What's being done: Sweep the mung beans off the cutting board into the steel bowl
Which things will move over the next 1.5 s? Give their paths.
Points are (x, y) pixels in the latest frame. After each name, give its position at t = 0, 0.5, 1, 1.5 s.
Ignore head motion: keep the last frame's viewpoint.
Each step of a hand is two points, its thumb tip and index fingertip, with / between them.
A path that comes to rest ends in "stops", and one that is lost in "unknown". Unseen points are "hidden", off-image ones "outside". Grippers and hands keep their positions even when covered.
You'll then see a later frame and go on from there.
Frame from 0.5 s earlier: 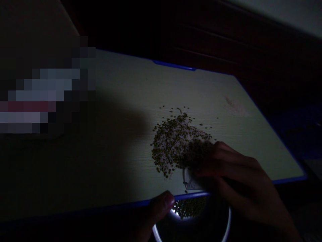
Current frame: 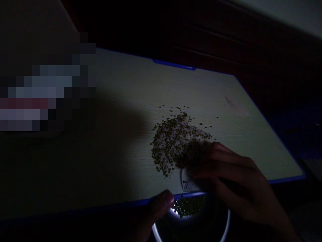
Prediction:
small clear plastic scoop: (189, 179) (188, 180) (189, 177) (196, 163)
right hand: (206, 177)/(194, 181) (206, 176)/(194, 179) (211, 172)/(200, 174) (214, 167)/(202, 163)

